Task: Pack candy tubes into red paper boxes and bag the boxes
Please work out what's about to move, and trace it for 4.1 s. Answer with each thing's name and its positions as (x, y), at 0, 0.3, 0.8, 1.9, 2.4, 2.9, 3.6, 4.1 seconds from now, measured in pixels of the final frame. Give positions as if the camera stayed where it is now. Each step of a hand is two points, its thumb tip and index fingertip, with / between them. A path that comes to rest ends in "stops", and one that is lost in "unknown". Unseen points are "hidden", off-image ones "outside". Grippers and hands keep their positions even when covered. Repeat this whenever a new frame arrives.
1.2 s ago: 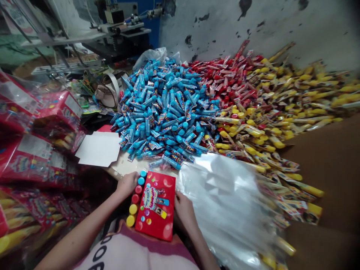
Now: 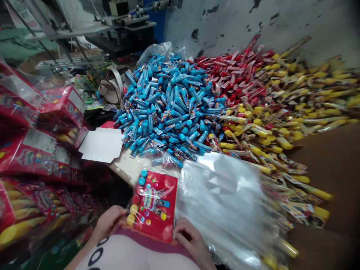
red candy box filled with tubes: (155, 204) (155, 198) (155, 197) (152, 206) (155, 191) (158, 195) (152, 196) (132, 207)
clear plastic bag: (155, 194) (154, 192) (155, 192) (152, 207) (155, 201) (162, 181) (162, 176) (149, 171)
left hand: (123, 221)/(126, 214) (125, 215)/(126, 203) (137, 201)/(137, 191) (129, 224)/(123, 228) (127, 196)/(128, 204) (136, 159)/(132, 166) (137, 154)/(141, 155) (137, 153)/(141, 152)
right hand: (175, 232)/(173, 236) (175, 229)/(173, 220) (175, 215)/(171, 204) (170, 234)/(164, 229) (181, 214)/(178, 221) (194, 187)/(195, 199) (205, 173)/(203, 171) (150, 170)/(145, 164)

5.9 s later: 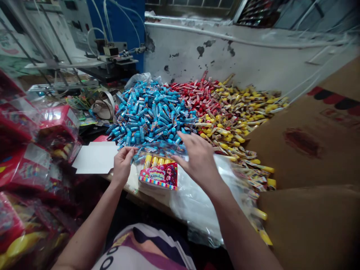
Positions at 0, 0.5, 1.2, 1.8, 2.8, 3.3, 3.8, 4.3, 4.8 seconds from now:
red candy box filled with tubes: (159, 174) (162, 173) (163, 171) (168, 174) (167, 174) (167, 174) (167, 175) (167, 176) (155, 176)
clear plastic bag: (159, 165) (157, 164) (161, 171) (167, 174) (166, 175) (169, 177) (167, 177) (168, 178) (152, 177)
left hand: (135, 149)/(137, 150) (159, 190)/(159, 180) (157, 174)/(153, 178) (162, 173)/(166, 160) (158, 185)/(174, 162) (158, 184)/(175, 162) (157, 185)/(175, 162) (159, 190)/(174, 163) (135, 170)/(133, 176)
right hand: (177, 155)/(179, 140) (168, 146)/(166, 150) (159, 183)/(156, 181) (159, 197)/(155, 190) (157, 197)/(154, 197) (182, 195)/(182, 191) (182, 187)/(182, 195) (191, 183)/(188, 182) (157, 164)/(159, 156)

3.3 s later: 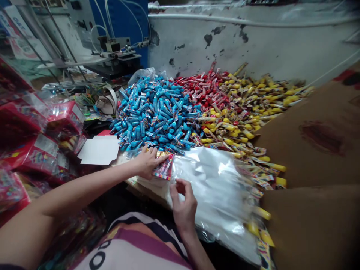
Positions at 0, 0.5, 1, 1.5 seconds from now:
red candy box filled with tubes: (161, 167) (161, 167) (162, 168) (151, 168)
clear plastic bag: (161, 169) (161, 169) (162, 170) (147, 169)
left hand: (152, 176)/(170, 154) (151, 176)/(170, 155) (152, 181)/(168, 156) (128, 160)/(128, 166)
right hand: (171, 185)/(172, 182) (175, 179)/(176, 188) (185, 176)/(184, 175) (153, 157)/(156, 149)

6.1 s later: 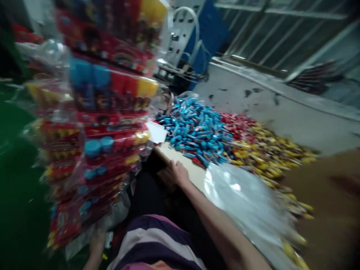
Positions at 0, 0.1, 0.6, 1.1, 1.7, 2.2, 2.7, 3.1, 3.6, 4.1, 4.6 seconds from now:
red folding display box with white interior: hidden hidden outside outside hidden (314, 162) (290, 112) (277, 107) (343, 62) (257, 112) (237, 125)
left hand: (108, 218)/(105, 217) (124, 210)/(121, 206) (198, 173)/(192, 164) (208, 171)/(203, 167) (218, 172)/(213, 169) (253, 163)/(250, 169) (238, 118)/(229, 127) (238, 112)/(229, 119) (241, 86)/(231, 93) (217, 107)/(211, 111) (242, 134)/(234, 131)
right hand: (171, 169)/(172, 162) (174, 168)/(173, 160) (208, 190)/(204, 185) outside unknown

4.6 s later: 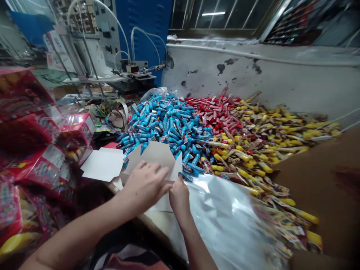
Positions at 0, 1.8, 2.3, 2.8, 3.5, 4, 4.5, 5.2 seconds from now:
red folding display box with white interior: (155, 171) (154, 185) (164, 188) (172, 188) (166, 187) (157, 183) (154, 186) (151, 186)
right hand: (175, 182)/(172, 176) (174, 186)/(181, 173) (178, 188)/(176, 183) (179, 187)/(179, 182) (175, 191)/(178, 185) (166, 197)/(161, 186) (162, 181)/(168, 170) (157, 179)/(165, 169)

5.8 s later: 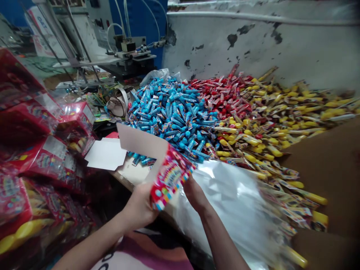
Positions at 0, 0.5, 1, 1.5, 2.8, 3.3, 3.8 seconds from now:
red folding display box with white interior: (160, 165) (161, 183) (162, 169) (162, 168) (162, 168) (162, 168) (157, 168)
red and white cardboard insert: (106, 154) (106, 154) (106, 154) (104, 153) (163, 179) (158, 184) (155, 189)
left hand: (166, 201)/(170, 186) (165, 209)/(166, 191) (161, 192)/(163, 182) (119, 160)/(120, 161) (146, 173)/(146, 165) (145, 180)/(144, 160) (150, 169)/(149, 167)
right hand: (188, 170)/(174, 166) (185, 174)/(171, 174) (188, 167)/(177, 166) (203, 182)/(199, 181) (169, 191)/(172, 185) (167, 198)/(175, 177) (167, 178)/(167, 173)

